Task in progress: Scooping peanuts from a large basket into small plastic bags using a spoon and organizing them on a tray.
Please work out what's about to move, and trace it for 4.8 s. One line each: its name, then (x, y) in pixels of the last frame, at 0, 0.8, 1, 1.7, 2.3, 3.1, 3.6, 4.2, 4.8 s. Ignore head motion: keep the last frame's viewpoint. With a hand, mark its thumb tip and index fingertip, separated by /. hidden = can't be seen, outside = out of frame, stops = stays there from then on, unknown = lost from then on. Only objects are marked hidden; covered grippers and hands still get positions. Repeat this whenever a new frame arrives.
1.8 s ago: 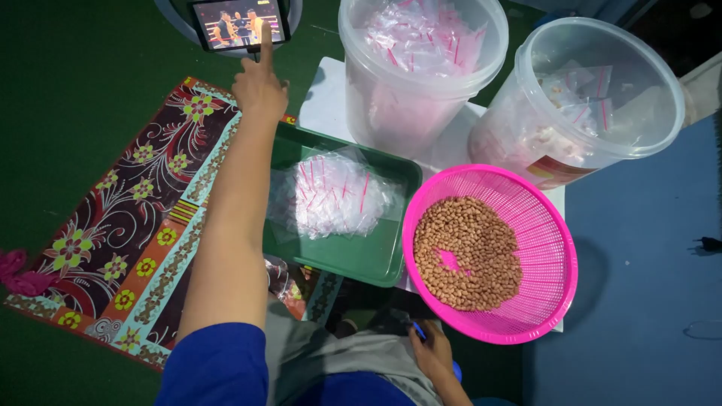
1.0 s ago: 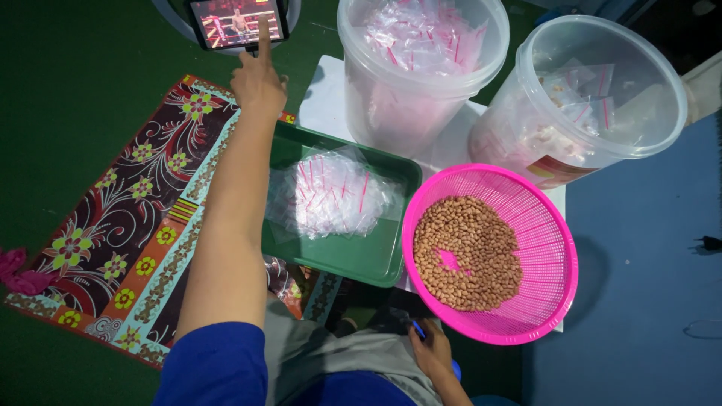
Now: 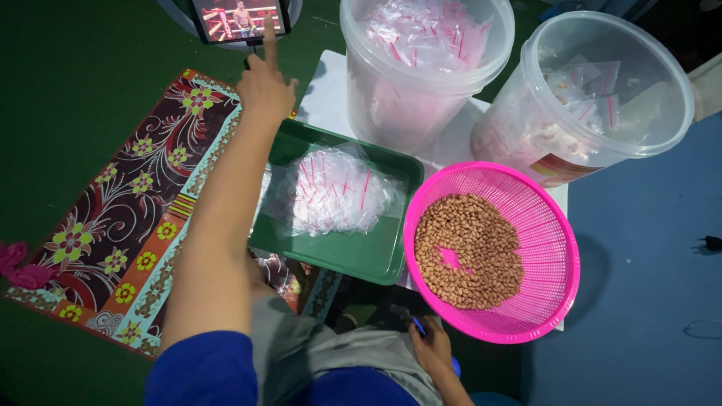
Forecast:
blue plastic spoon: (434, 344) (380, 355) (388, 358) (391, 360) (388, 361) (396, 362) (450, 374) (476, 278) (476, 292)
small clear zip bag: (393, 318) (339, 339) (348, 344) (351, 355) (348, 346) (345, 348) (331, 335) (317, 276) (344, 262)
left hand: (288, 80)/(266, 18) (350, 374)/(334, 366) (358, 368)/(343, 352) (350, 361)/(347, 361) (347, 357)/(347, 358) (334, 369)/(340, 369) (323, 351)/(329, 339) (309, 291)/(309, 280) (330, 275)/(333, 263)
right hand: (412, 328)/(414, 325) (352, 352)/(351, 349) (353, 353)/(357, 349) (357, 360)/(360, 353) (356, 356)/(360, 354) (359, 368)/(359, 357) (476, 360)/(434, 358) (481, 298)/(484, 279) (487, 308)/(485, 293)

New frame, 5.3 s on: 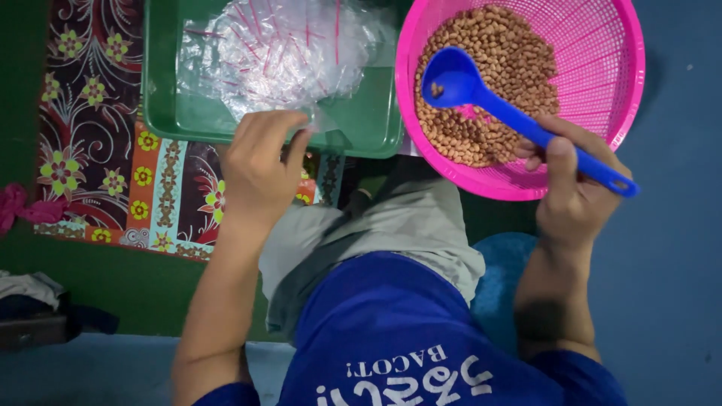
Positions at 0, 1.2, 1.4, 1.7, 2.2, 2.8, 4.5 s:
blue plastic spoon: (525, 124) (399, 230) (399, 224) (408, 223) (395, 232) (398, 223) outside
small clear zip bag: (318, 126) (347, 223) (348, 227) (349, 225) (351, 228) (350, 225) hidden
left hand: (305, 133)/(304, 120) (342, 229)/(342, 225) (335, 227)/(334, 223) (341, 225)/(341, 208) (346, 225)/(342, 224) (344, 229)/(342, 216) (352, 238)/(353, 222)
right hand: (558, 141)/(552, 121) (348, 228)/(347, 216) (354, 231)/(353, 221) (361, 222)/(359, 219) (357, 222)/(356, 223) (357, 219)/(359, 220) outside

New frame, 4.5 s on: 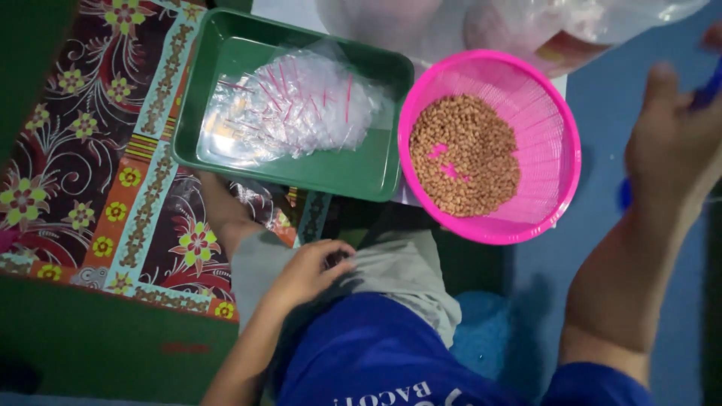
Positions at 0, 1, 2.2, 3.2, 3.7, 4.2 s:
blue plastic spoon: (683, 122) (482, 352) hidden (448, 253) (454, 257) (455, 258)
left hand: (350, 268)/(351, 255) (345, 256)/(342, 246) (369, 268)/(371, 248) (318, 196)/(315, 191) (310, 127)/(314, 117) (306, 131)/(300, 128)
right hand: (671, 74)/(682, 78) (428, 361)/(427, 353) (330, 302)/(339, 293) (422, 237)/(432, 232) stops

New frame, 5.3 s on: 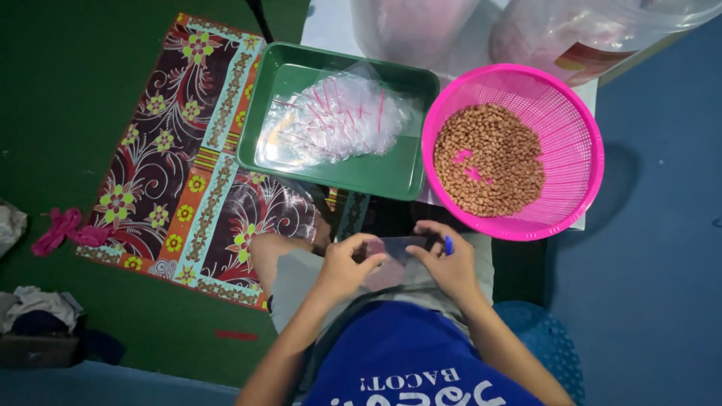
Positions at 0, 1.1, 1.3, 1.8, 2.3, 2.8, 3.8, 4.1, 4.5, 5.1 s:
blue plastic spoon: (449, 251) (428, 273) (431, 272) stops
small clear zip bag: (394, 255) (393, 273) (394, 271) (392, 263) stops
left hand: (385, 261)/(382, 244) (387, 271)/(390, 266) (390, 270)/(390, 268) (384, 262)/(387, 260) (374, 278)/(385, 275) stops
right hand: (405, 252)/(415, 231) (391, 266)/(396, 259) (393, 263)/(397, 259) (397, 264)/(406, 262) (403, 275)/(410, 272) stops

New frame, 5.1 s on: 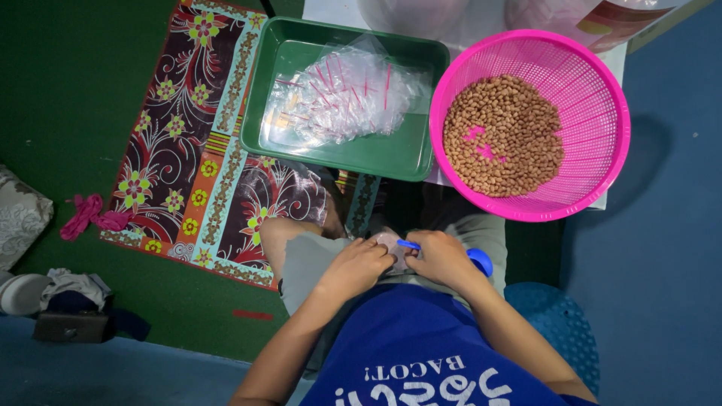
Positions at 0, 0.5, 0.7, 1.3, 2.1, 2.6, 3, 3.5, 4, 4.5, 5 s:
blue plastic spoon: (443, 253) (443, 254) (443, 254) (443, 254) (443, 254) (442, 253) (443, 254) (443, 253) (447, 255) (559, 222) (548, 156)
left hand: (382, 264)/(388, 261) (381, 265)/(389, 260) (380, 265)/(389, 260) (380, 265)/(388, 260) (381, 265)/(387, 261) (381, 266)/(387, 261) (380, 267)/(387, 261) (378, 268)/(387, 261) (378, 267)/(380, 264) (371, 257)/(369, 252) (375, 259)/(372, 256)
right hand: (411, 261)/(415, 257) (412, 261)/(414, 257) (411, 261)/(414, 257) (411, 261)/(414, 257) (411, 261)/(414, 257) (411, 260)/(414, 257) (411, 261)/(415, 257) (411, 260)/(415, 257) (410, 256)/(415, 255) (627, 216)/(558, 207) (545, 175)/(552, 154)

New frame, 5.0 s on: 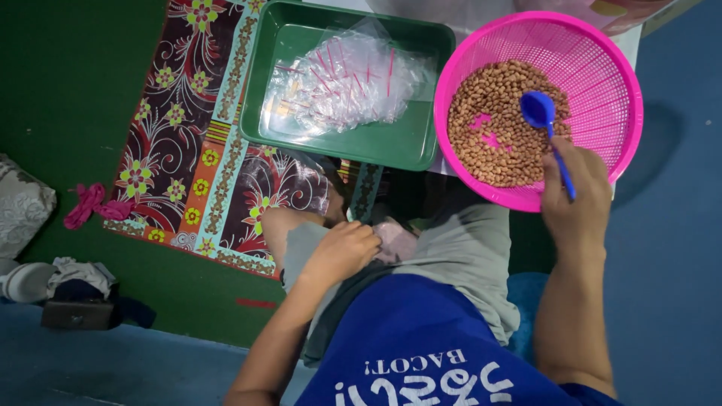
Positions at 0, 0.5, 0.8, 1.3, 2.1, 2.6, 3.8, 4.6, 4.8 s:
blue plastic spoon: (553, 142) (546, 151) (556, 145) (553, 141) (584, 250) (457, 241) (448, 240) stops
small clear zip bag: (387, 237) (389, 184) (433, 133) (468, 115) (469, 125) (424, 242) (400, 243) stops
left hand: (375, 248)/(372, 245) (372, 200)/(371, 190) (418, 154)/(421, 143) (461, 118)/(459, 107) (452, 141)/(453, 133) (415, 247)/(410, 235) (389, 238)/(391, 239) (390, 242)/(396, 233) (391, 242)/(396, 233)
right hand: (549, 162)/(557, 140) (562, 159)/(558, 148) (569, 160)/(569, 147) (575, 163)/(564, 144) (655, 272)/(583, 249) (421, 250)/(425, 208) (404, 236)/(407, 239) stops

